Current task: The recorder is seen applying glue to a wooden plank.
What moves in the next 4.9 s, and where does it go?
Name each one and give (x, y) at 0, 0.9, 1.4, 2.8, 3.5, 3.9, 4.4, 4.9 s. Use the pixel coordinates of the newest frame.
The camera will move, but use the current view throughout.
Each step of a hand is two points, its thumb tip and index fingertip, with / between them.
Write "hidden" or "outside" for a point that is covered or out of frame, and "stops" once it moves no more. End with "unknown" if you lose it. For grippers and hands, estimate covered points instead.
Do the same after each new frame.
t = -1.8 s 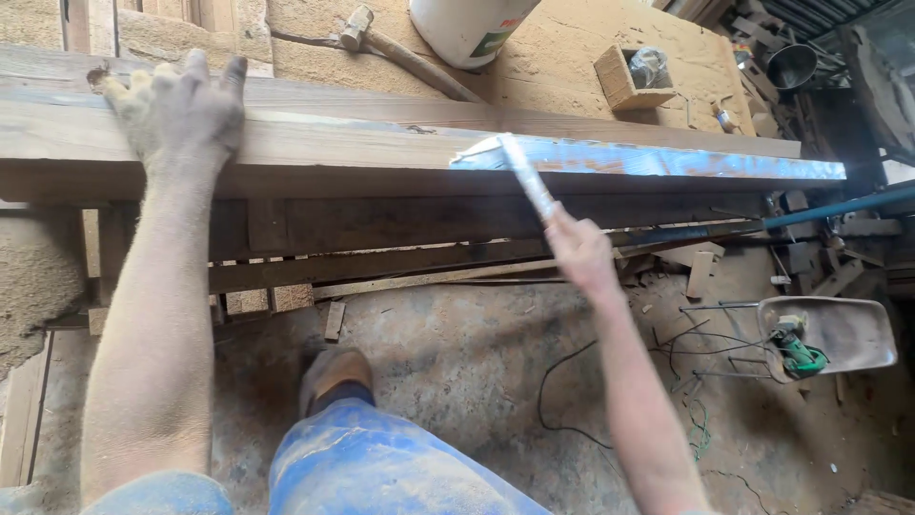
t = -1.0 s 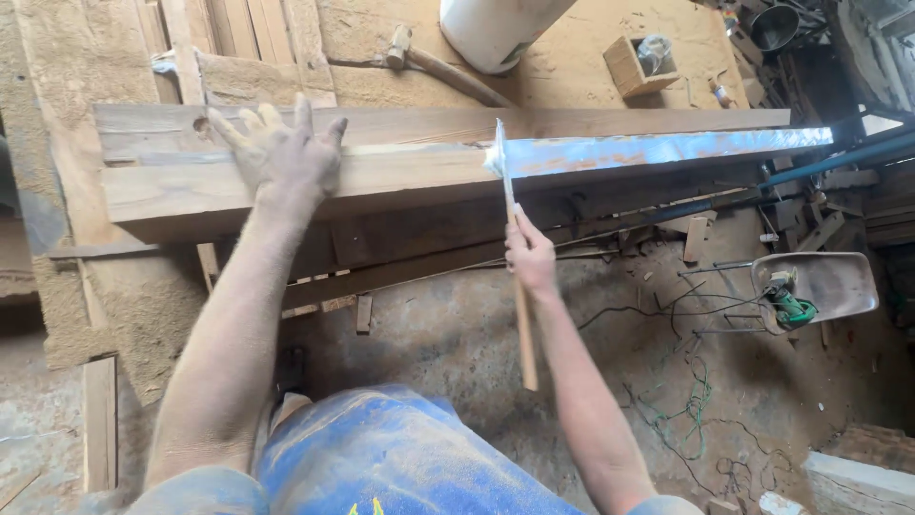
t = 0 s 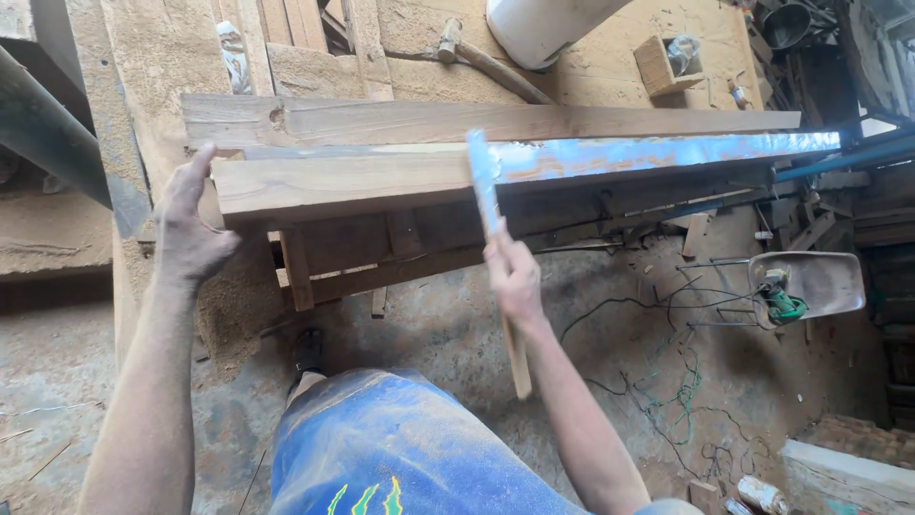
flat wooden glue-spreading stick: (500, 263) (505, 272) (530, 250) (338, 283) (290, 298) (352, 317) (328, 303) (329, 286)
left hand: (252, 223)/(212, 145) (264, 212)/(218, 144) (255, 215)/(210, 146) (253, 205)/(198, 132) (251, 201)/(193, 134) (240, 204)/(200, 139) (254, 206)/(198, 142) (262, 209)/(209, 145)
right hand: (495, 253)/(501, 223) (496, 243)/(497, 216) (519, 225)/(520, 201) (324, 270)/(327, 232) (275, 267)/(292, 230) (341, 285)/(351, 258) (315, 266)/(323, 236) (319, 275)/(332, 254)

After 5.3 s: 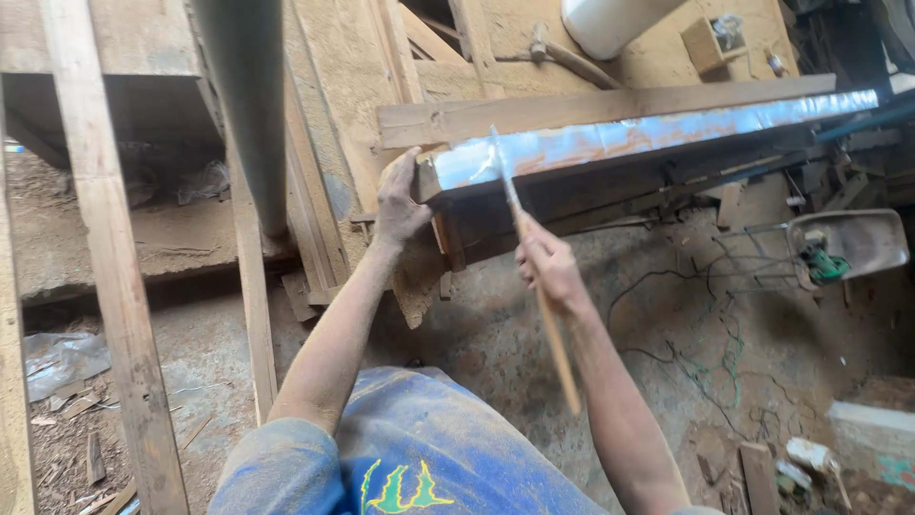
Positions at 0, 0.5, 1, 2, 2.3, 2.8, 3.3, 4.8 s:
flat wooden glue-spreading stick: (533, 269) (516, 264) (592, 243) (591, 260) (603, 230) (589, 266) (499, 280) (687, 240)
left hand: (454, 195)/(413, 143) (452, 197)/(413, 146) (441, 189)/(409, 139) (440, 184)/(409, 133) (446, 184)/(412, 135) (453, 190)/(414, 140) (446, 191)/(419, 143) (449, 341)/(429, 333)
right hand: (531, 235)/(525, 212) (516, 239)/(501, 216) (588, 222)/(601, 198) (587, 234)/(583, 221) (595, 210)/(585, 188) (577, 245)/(569, 224) (498, 258)/(479, 235) (691, 214)/(677, 201)

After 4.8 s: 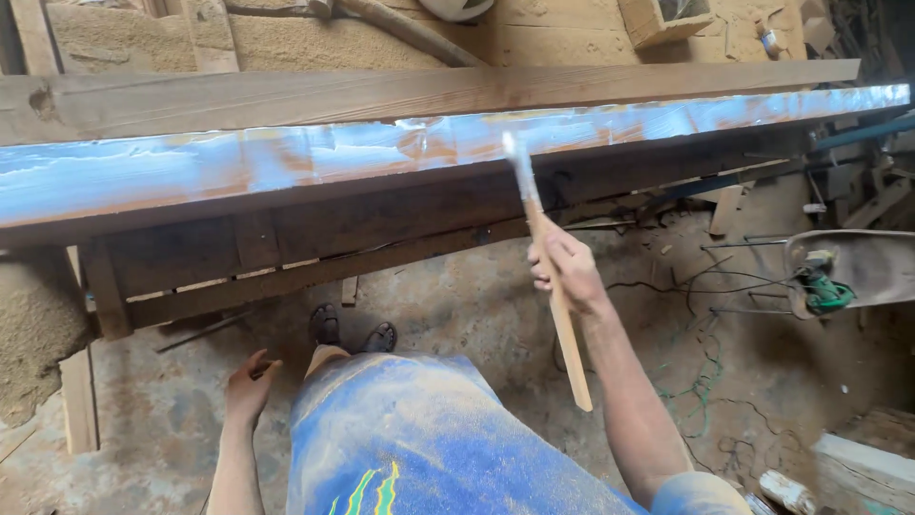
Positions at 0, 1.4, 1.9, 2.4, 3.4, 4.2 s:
flat wooden glue-spreading stick: (549, 269) (489, 295) (515, 270) (518, 239) (427, 299) (370, 308)
left hand: (277, 366)/(263, 353) (262, 395)/(247, 386) (258, 393)/(243, 384) (257, 391)/(244, 382) (257, 395)/(243, 389) (261, 399)/(245, 392)
right hand: (553, 235)/(543, 214) (477, 254)/(470, 226) (491, 245)/(488, 215) (498, 221)/(498, 189) (408, 275)/(397, 239) (350, 294)/(332, 256)

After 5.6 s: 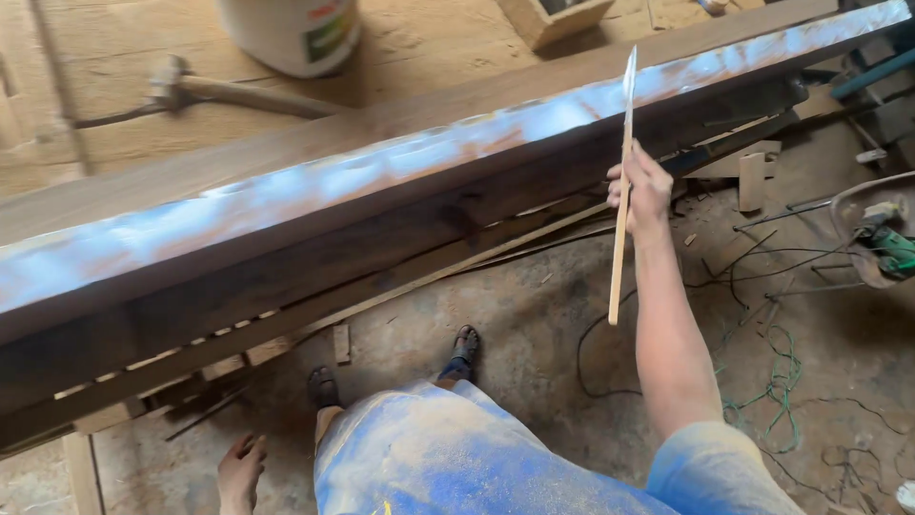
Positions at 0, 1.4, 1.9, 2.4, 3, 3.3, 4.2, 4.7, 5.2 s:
flat wooden glue-spreading stick: (623, 186) (548, 222) (565, 239) (558, 230) (560, 254) (512, 262) (572, 207) (585, 244) (690, 176)
left hand: (266, 437)/(256, 432) (366, 410)/(349, 405) (373, 409)/(358, 405) (373, 410)/(360, 406) (373, 408)/(359, 403) (375, 408)/(361, 405) (369, 398)/(356, 393) (372, 391)/(359, 385) (373, 378)/(357, 377)
right hand: (623, 155)/(620, 138) (533, 215)/(529, 192) (541, 214)/(528, 191) (538, 210)/(528, 189) (529, 238)/(521, 213) (489, 244)/(474, 219) (552, 204)/(551, 198) (568, 220)/(560, 194) (700, 152)/(688, 132)

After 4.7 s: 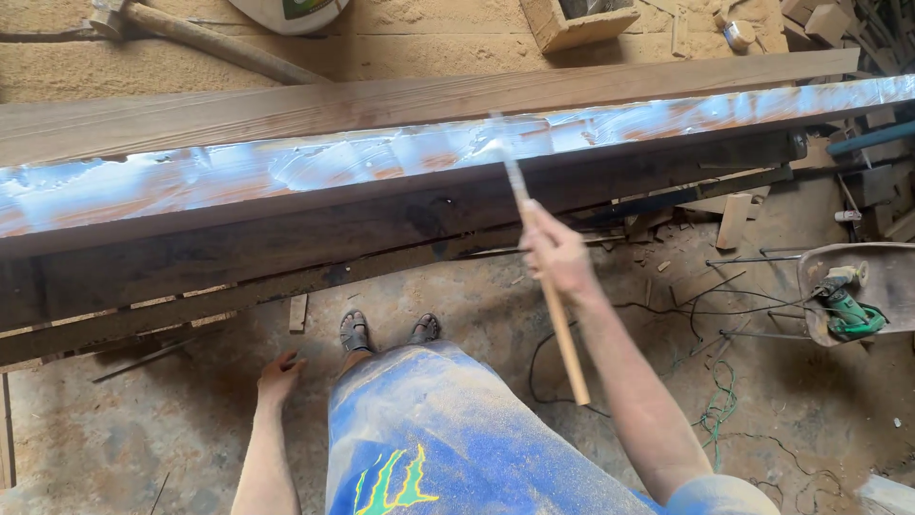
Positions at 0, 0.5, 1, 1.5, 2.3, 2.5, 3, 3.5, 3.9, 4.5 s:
flat wooden glue-spreading stick: (540, 260) (671, 208) (653, 182) (688, 207) (657, 219) (639, 205) (602, 228) (733, 163) (759, 188) (742, 191)
left hand: (306, 360)/(294, 351) (309, 347)/(295, 342) (382, 341)/(363, 333) (412, 317)/(395, 308) (418, 333)/(404, 328) (421, 329)/(406, 323) (426, 331)/(409, 326) (414, 339)/(397, 333) (426, 318)/(410, 312) (429, 318)/(412, 311)
right hand: (528, 231)/(527, 200) (686, 185)/(681, 160) (642, 170)/(656, 142) (687, 178)/(680, 155) (653, 190)/(642, 165) (628, 200)/(622, 180) (591, 212)/(571, 188) (728, 144)/(735, 128) (754, 171)/(746, 152) (733, 165)/(729, 145)

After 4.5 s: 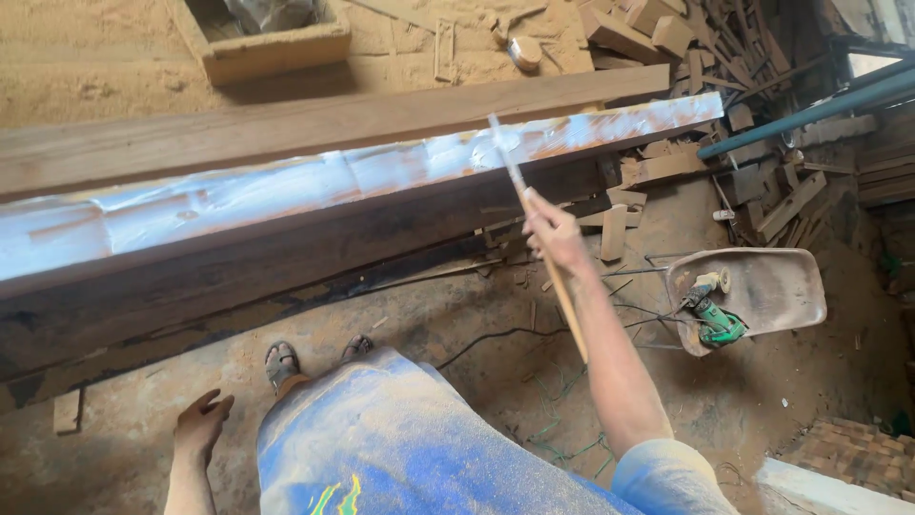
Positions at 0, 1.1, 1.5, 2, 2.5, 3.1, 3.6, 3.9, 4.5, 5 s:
flat wooden glue-spreading stick: (542, 240) (586, 223) (536, 200) (583, 165) (560, 225) (581, 226) (562, 248) (564, 228) (556, 215) (571, 174)
left hand: (232, 397)/(217, 389) (219, 390)/(196, 387) (266, 375)/(244, 366) (284, 359)/(259, 353) (299, 338)/(275, 329) (313, 360)/(297, 353) (314, 363)/(299, 357) (317, 365)/(301, 360) (320, 372)/(305, 366) (315, 365)/(299, 359)
right hand: (528, 214)/(527, 189) (584, 204)/(592, 178) (525, 201)/(542, 175) (591, 160)/(575, 155) (569, 207)/(554, 213) (576, 205)/(574, 183) (553, 232)/(553, 206) (557, 208)/(552, 189) (542, 196)/(546, 172) (555, 175)/(560, 148)

